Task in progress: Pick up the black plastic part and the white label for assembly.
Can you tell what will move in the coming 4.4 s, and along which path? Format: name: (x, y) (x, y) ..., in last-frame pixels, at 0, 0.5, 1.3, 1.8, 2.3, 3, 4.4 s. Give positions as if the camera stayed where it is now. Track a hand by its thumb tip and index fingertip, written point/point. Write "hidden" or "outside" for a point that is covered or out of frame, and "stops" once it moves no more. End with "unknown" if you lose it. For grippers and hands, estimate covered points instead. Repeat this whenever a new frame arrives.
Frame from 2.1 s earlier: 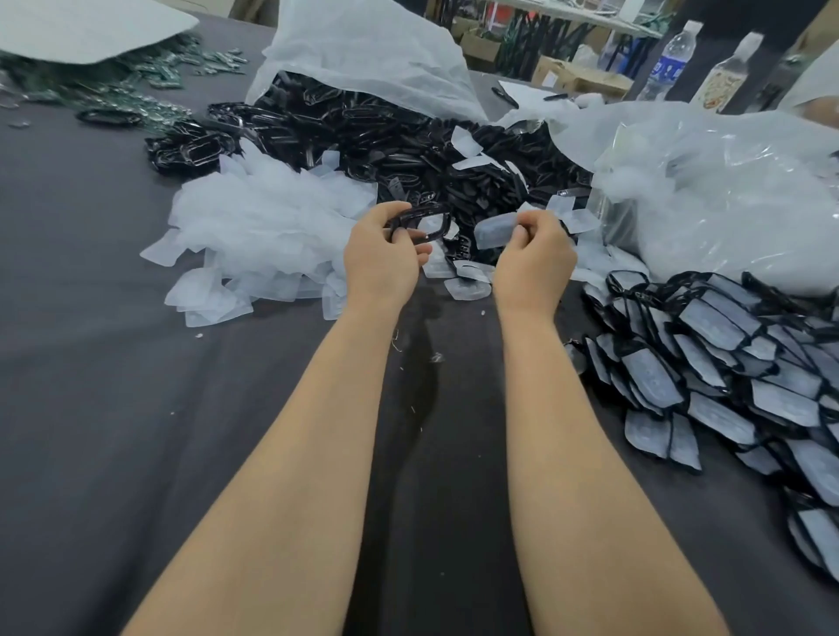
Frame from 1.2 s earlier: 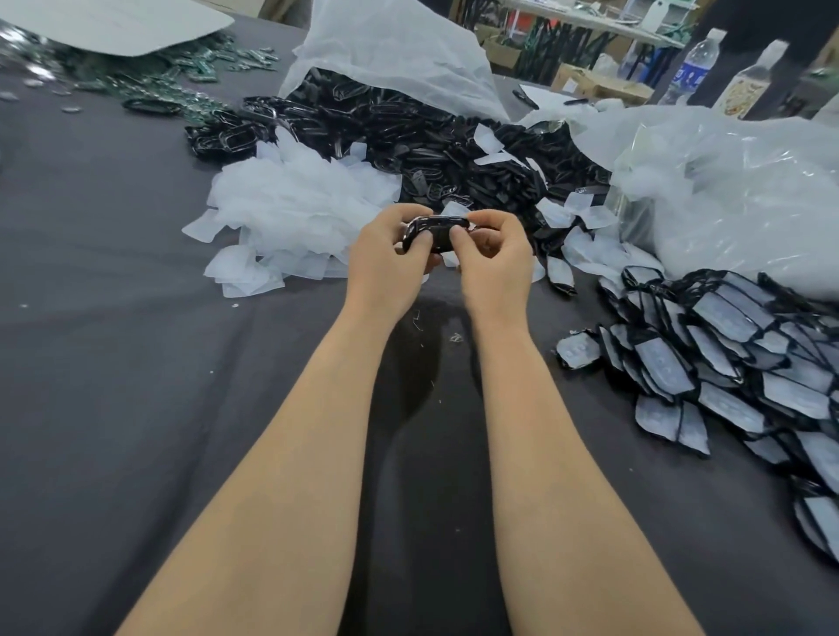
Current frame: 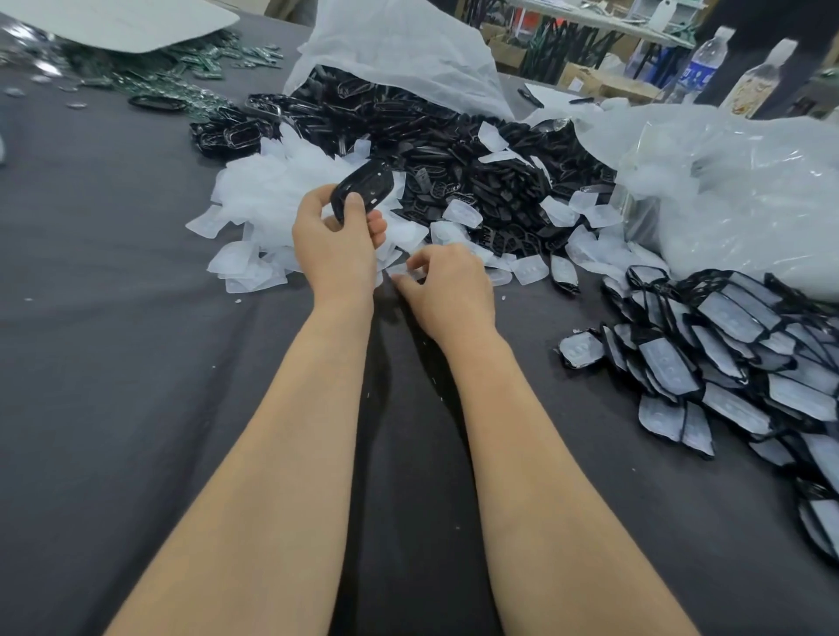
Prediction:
black plastic key fob shell: (363, 187) (362, 183) (407, 213) (385, 195) (397, 203) (432, 218) (448, 227)
glossy black button insert: (367, 185) (366, 180) (411, 212) (389, 192) (401, 201) hidden hidden
translucent white label: (404, 271) (418, 246) (456, 230) (427, 277) (437, 241) (441, 214) (451, 225)
left hand: (348, 198)/(347, 191) (347, 192)/(346, 185) (390, 215)/(391, 201) (367, 199)/(366, 189) (381, 208)/(379, 198) (426, 215)/(433, 207) (436, 226)/(438, 211)
right hand: (395, 263)/(411, 261) (438, 242)/(430, 240) (476, 231)/(475, 226) (413, 270)/(428, 256) (448, 246)/(428, 233) (462, 219)/(463, 213) (466, 226)/(469, 221)

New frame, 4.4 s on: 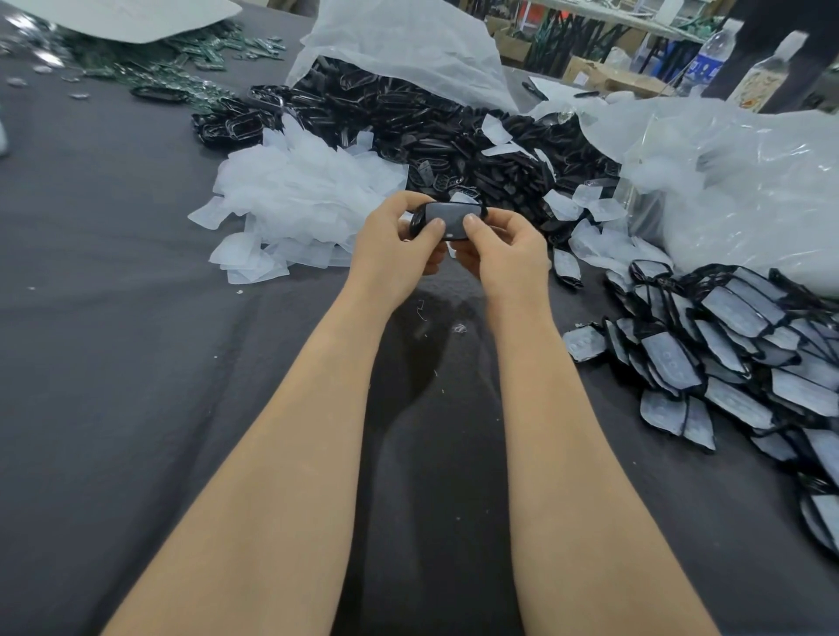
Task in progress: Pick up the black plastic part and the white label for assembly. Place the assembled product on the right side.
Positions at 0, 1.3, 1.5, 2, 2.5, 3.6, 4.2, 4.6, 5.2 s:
black plastic key fob shell: (448, 220) (445, 231) (445, 230) (446, 227) (438, 225) (452, 233) (753, 284) (749, 302) (736, 312)
translucent white label: (451, 219) (447, 231) (447, 230) (448, 227) (441, 224) (454, 233) (756, 285) (749, 302) (736, 312)
left hand: (436, 220)/(437, 205) (430, 220)/(433, 221) (431, 220)/(434, 220) (431, 228)/(433, 208) (423, 233)/(426, 207) (429, 224)/(443, 215) (726, 259)/(707, 252) (707, 269)/(693, 245) (327, 150)/(336, 139)
right hand: (466, 219)/(469, 215) (455, 224)/(460, 220) (466, 221)/(463, 223) (458, 228)/(466, 223) (453, 241)/(457, 225) (476, 225)/(472, 230) (783, 282)/(781, 289) (771, 297)/(782, 285) (371, 192)/(366, 177)

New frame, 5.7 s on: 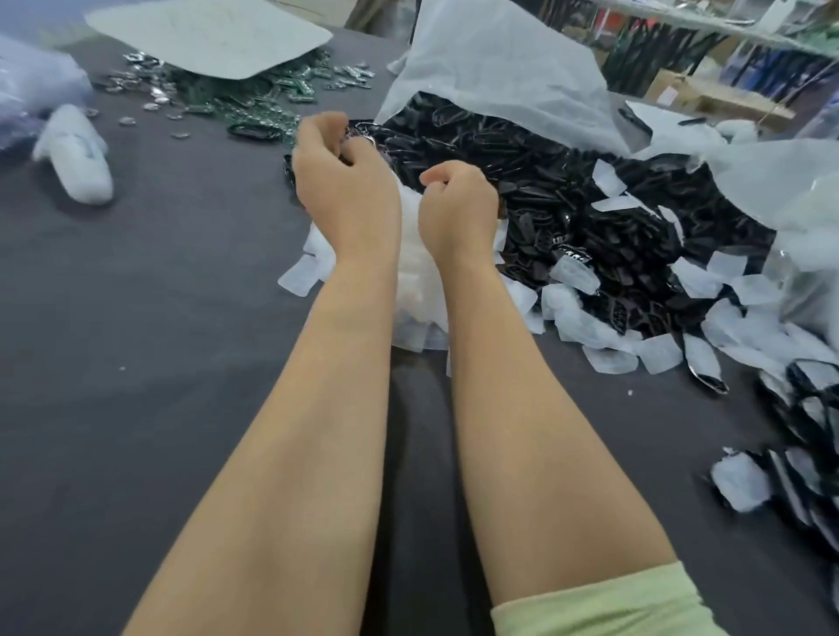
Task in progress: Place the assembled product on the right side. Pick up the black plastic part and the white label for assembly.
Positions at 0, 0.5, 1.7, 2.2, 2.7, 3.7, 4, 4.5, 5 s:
black plastic key fob shell: (354, 142) (378, 159) (556, 314) (543, 299) (543, 302) (557, 306) (572, 312) (564, 307) (531, 289)
glossy black button insert: hidden hidden hidden hidden (636, 312) (592, 311) (576, 305) (568, 306) (536, 288)
left hand: (342, 150)/(345, 119) (381, 166)/(391, 142) (557, 300)/(556, 316) (517, 300)/(526, 284) (511, 298)/(516, 289) (520, 300)/(536, 284) (565, 312)/(570, 296) (549, 308)/(554, 291) (503, 289)/(513, 278)
right hand: (445, 191)/(418, 187) (449, 170)/(428, 202) (585, 301)/(555, 326) (613, 318)/(625, 301) (642, 296)/(641, 284) (616, 303)/(617, 298) (605, 304)/(604, 295) (588, 307)/(592, 305) (605, 306)/(596, 292)

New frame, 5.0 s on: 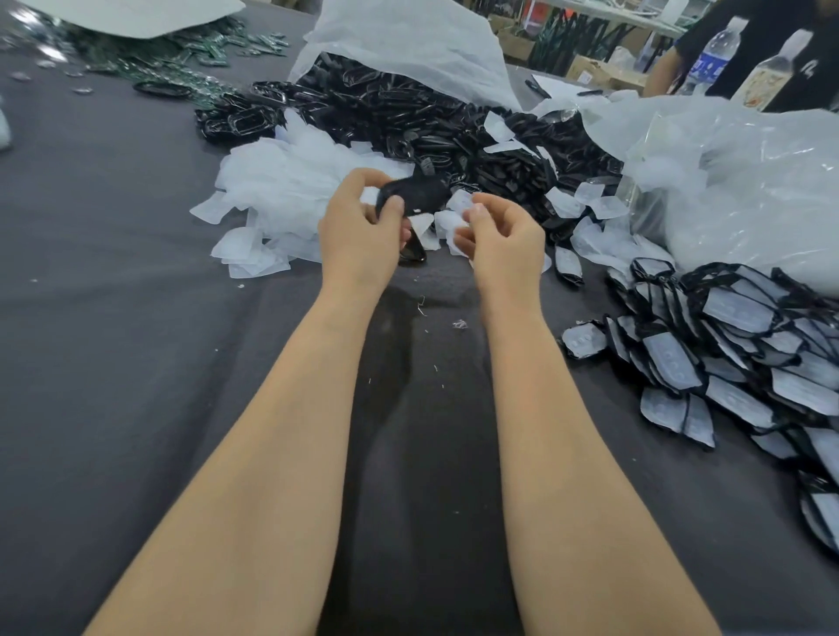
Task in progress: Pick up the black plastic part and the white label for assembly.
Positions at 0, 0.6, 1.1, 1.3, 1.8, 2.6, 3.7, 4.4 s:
black plastic key fob shell: (412, 197) (360, 168) (393, 182) (392, 179) (396, 183) (398, 186) (397, 187) (410, 195)
glossy black button insert: (416, 195) (364, 165) (397, 179) (396, 177) (400, 180) (402, 184) (401, 184) (413, 194)
translucent white label: hidden (453, 223) (464, 213) (455, 204) (458, 263) (466, 233) (461, 208) (463, 200)
left hand: (390, 200)/(394, 186) (343, 185)/(336, 175) (372, 192)/(371, 180) (371, 190)/(370, 178) (374, 194)/(374, 182) (379, 195)/(379, 183) (378, 195)/(376, 184) (385, 198)/(387, 184)
right hand: (477, 213)/(468, 201) (448, 257)/(436, 226) (481, 225)/(480, 205) (473, 219)/(471, 215) (479, 248)/(475, 229) (485, 225)/(484, 224) (460, 232)/(477, 215) (464, 213)/(466, 186)

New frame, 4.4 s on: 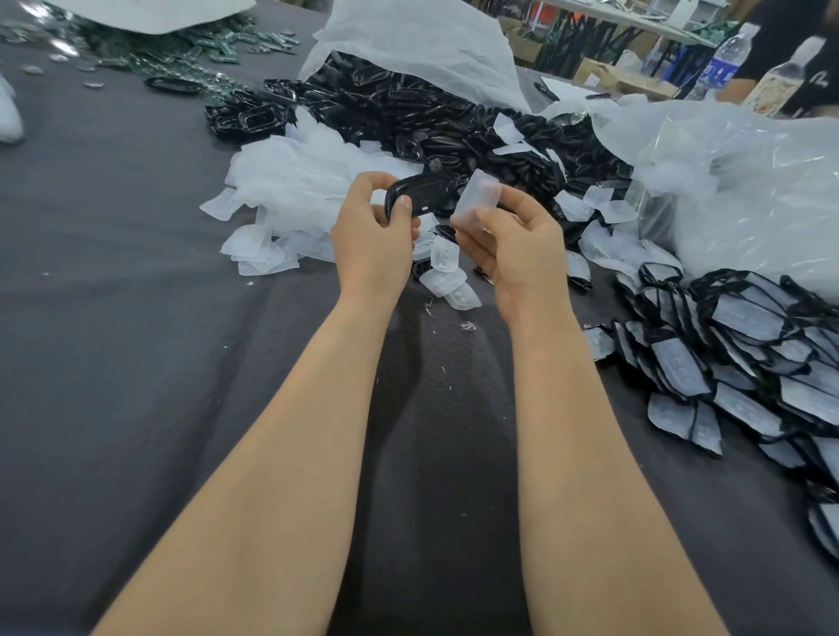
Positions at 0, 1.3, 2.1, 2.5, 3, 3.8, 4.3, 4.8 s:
black plastic key fob shell: (422, 195) (449, 206) (455, 211) (455, 214) (449, 216) (453, 217) (449, 225) (454, 229)
translucent white label: (476, 201) (453, 211) (456, 211) (458, 214) (451, 216) (454, 217) (452, 225) (457, 228)
left hand: (397, 197)/(400, 184) (434, 210)/(438, 193) (438, 208)/(438, 199) (437, 208)/(438, 199) (432, 210)/(435, 200) (437, 221)/(438, 199) (430, 214)/(436, 215) (434, 217)/(440, 217)
right hand: (476, 214)/(479, 187) (470, 207)/(469, 206) (473, 205)/(490, 195) (479, 207)/(479, 205) (473, 213)/(476, 207) (467, 212)/(476, 212) (465, 216)/(471, 218) (450, 226)/(467, 219)

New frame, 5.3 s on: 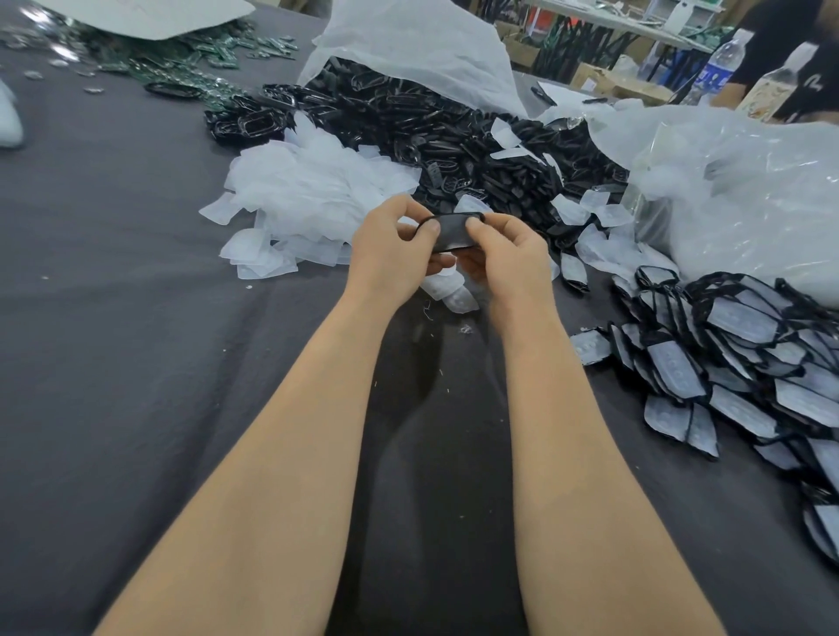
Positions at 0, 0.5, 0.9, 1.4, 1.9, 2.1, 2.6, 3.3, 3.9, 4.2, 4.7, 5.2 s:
right hand: (467, 226)/(468, 225) (467, 228)/(466, 225) (462, 236)/(465, 223) (453, 238)/(459, 230) (462, 231)/(460, 230) (467, 232)/(467, 228) (466, 229)/(463, 229) (467, 232)/(469, 232) (458, 230)/(456, 225) (459, 234)/(459, 229) (465, 232)/(459, 234) (466, 234)/(461, 232)

